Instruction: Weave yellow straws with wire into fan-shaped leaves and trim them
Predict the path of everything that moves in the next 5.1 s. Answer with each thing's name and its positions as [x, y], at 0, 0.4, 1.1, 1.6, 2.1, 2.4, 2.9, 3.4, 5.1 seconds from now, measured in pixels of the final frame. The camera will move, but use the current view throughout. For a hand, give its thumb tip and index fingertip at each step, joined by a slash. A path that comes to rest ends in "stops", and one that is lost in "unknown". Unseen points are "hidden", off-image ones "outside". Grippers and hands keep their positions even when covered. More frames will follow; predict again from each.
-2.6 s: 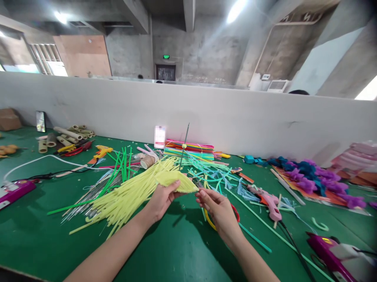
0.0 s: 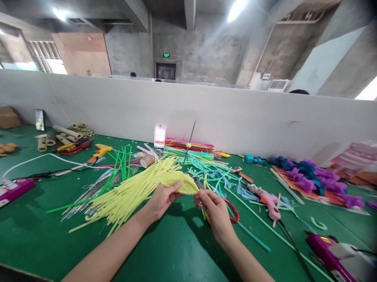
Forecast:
yellow woven pipe-cleaner leaf with wire stem: [180, 182] [180, 179] [177, 201] [176, 203] [177, 209] [176, 208] [176, 204] [180, 212] [179, 211]
pink hot glue gun: [268, 200] [268, 200] [268, 200] [268, 200] [268, 200] [268, 200] [268, 200] [268, 200] [270, 190]
left hand: [184, 183]/[188, 177] [179, 177]/[183, 174] [184, 187]/[188, 194] [185, 192]/[188, 195] [188, 200]/[191, 202] [187, 200]/[190, 202] [187, 206]/[190, 199] [191, 215]/[195, 208] [190, 206]/[191, 206]
right hand: [201, 191]/[197, 194] [198, 190]/[193, 193] [211, 183]/[203, 183] [194, 203]/[190, 190] [201, 194]/[198, 195] [202, 194]/[202, 201] [236, 179]/[237, 187] [202, 197]/[203, 204] [262, 188]/[277, 194]

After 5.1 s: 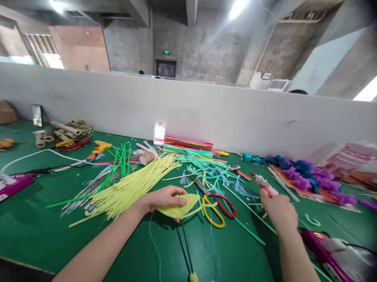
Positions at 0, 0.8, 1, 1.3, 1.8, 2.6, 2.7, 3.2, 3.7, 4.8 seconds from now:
pink hot glue gun: [267, 188] [217, 182] [217, 183] [217, 183] [217, 183] [217, 183] [217, 183] [218, 185] [248, 183] [253, 192]
left hand: [189, 202]/[190, 202] [185, 197]/[183, 200] [185, 197]/[184, 200] [185, 198]/[184, 200] [185, 198]/[184, 201] [186, 198]/[184, 202] [186, 198]/[184, 201] [186, 198]/[184, 202] stops
right hand: [260, 186]/[274, 192] [216, 190]/[222, 189] [216, 191]/[222, 190] [217, 191]/[222, 191] [217, 191]/[222, 191] [216, 191]/[221, 191] [216, 191]/[222, 191] [217, 192]/[222, 192] [243, 183]/[254, 186] [207, 182]/[207, 186]

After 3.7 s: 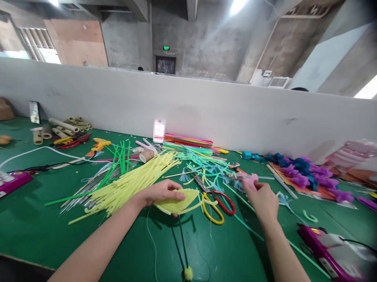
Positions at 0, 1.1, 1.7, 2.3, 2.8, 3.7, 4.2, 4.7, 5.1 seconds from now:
yellow woven pipe-cleaner leaf with wire stem: [176, 202] [178, 205] [177, 206] [175, 197] [174, 202] [177, 211] stops
pink hot glue gun: [247, 180] [253, 189] stops
left hand: [186, 197]/[185, 201] [190, 197]/[183, 201] [190, 199]/[177, 201] [186, 188]/[182, 192] [189, 196]/[183, 192] [194, 208]/[188, 201] stops
right hand: [243, 180]/[253, 184] [207, 180]/[207, 184] [206, 179]/[207, 183] [193, 197]/[191, 198] [190, 200]/[187, 195] [196, 188]/[196, 195] [195, 189]/[197, 197] stops

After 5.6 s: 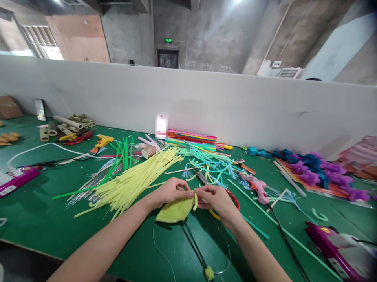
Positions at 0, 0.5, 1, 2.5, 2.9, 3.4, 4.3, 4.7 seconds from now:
yellow woven pipe-cleaner leaf with wire stem: [176, 209] [175, 209] [174, 211] [173, 211] [172, 208] [171, 208] [189, 172] [172, 183]
left hand: [196, 195]/[191, 196] [196, 193]/[192, 195] [194, 193]/[193, 196] [194, 193]/[190, 195] [192, 188]/[189, 191] [193, 191]/[192, 193] [167, 157]/[192, 168] [165, 155]/[185, 158]
right hand: [194, 189]/[195, 193] [193, 190]/[196, 194] [192, 191]/[195, 196] [190, 190]/[192, 196] [197, 183]/[193, 197] [193, 189]/[194, 196] [214, 175]/[208, 177] [197, 182]/[191, 185]

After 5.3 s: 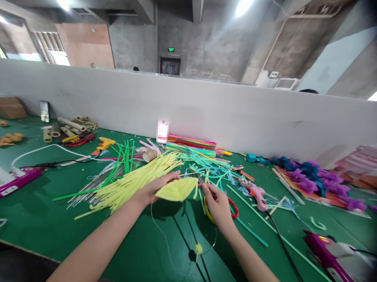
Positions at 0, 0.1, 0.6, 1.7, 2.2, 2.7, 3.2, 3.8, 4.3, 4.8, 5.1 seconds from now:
yellow woven pipe-cleaner leaf with wire stem: [177, 189] [180, 189] [176, 195] [172, 195] [170, 189] [170, 194] [170, 198] [169, 197] stops
left hand: [181, 173]/[184, 183] [184, 182]/[184, 187] [183, 191]/[181, 190] [179, 198]/[187, 183] [177, 189]/[183, 176] [177, 195]/[186, 180] [178, 199]/[187, 183] [178, 198]/[186, 186] [178, 199]/[184, 192] stops
right hand: [203, 185]/[197, 186] [204, 185]/[197, 186] [217, 205]/[219, 189] [218, 203]/[215, 192] [227, 202]/[216, 194] [223, 203]/[214, 194] [221, 203]/[213, 192] [221, 202]/[215, 191] [224, 196]/[214, 190] [209, 194]/[211, 188] [208, 197]/[213, 193]

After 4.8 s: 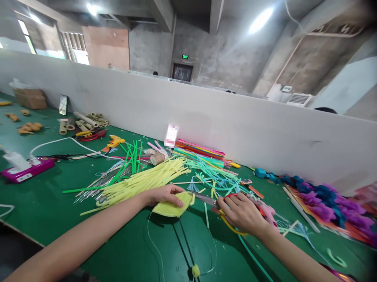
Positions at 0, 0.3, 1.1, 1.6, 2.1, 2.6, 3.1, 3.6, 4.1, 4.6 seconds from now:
yellow woven pipe-cleaner leaf with wire stem: [173, 205] [173, 205] [176, 205] [174, 207] [174, 207] [174, 207] [174, 204] [163, 166] [162, 167] [169, 172]
scissors with red and yellow handles: [220, 206] [219, 207] [221, 217] [221, 217] [221, 217] [221, 217] [220, 214] [217, 211] [222, 211] [197, 210]
left hand: [184, 207]/[189, 201] [184, 207]/[189, 201] [185, 208]/[190, 202] [185, 209]/[190, 204] [184, 210]/[189, 204] [184, 210]/[189, 204] [185, 194]/[185, 199] [165, 157]/[173, 156] [162, 159]/[167, 157] [166, 165]/[175, 162]
right hand: [217, 207]/[219, 201] [215, 210]/[221, 206] [202, 191]/[202, 201] [192, 192]/[197, 203] [195, 190]/[197, 203] [193, 194]/[196, 202] [212, 199]/[213, 201] [225, 221]/[218, 205] [211, 236]/[218, 202] [184, 237]/[195, 201]

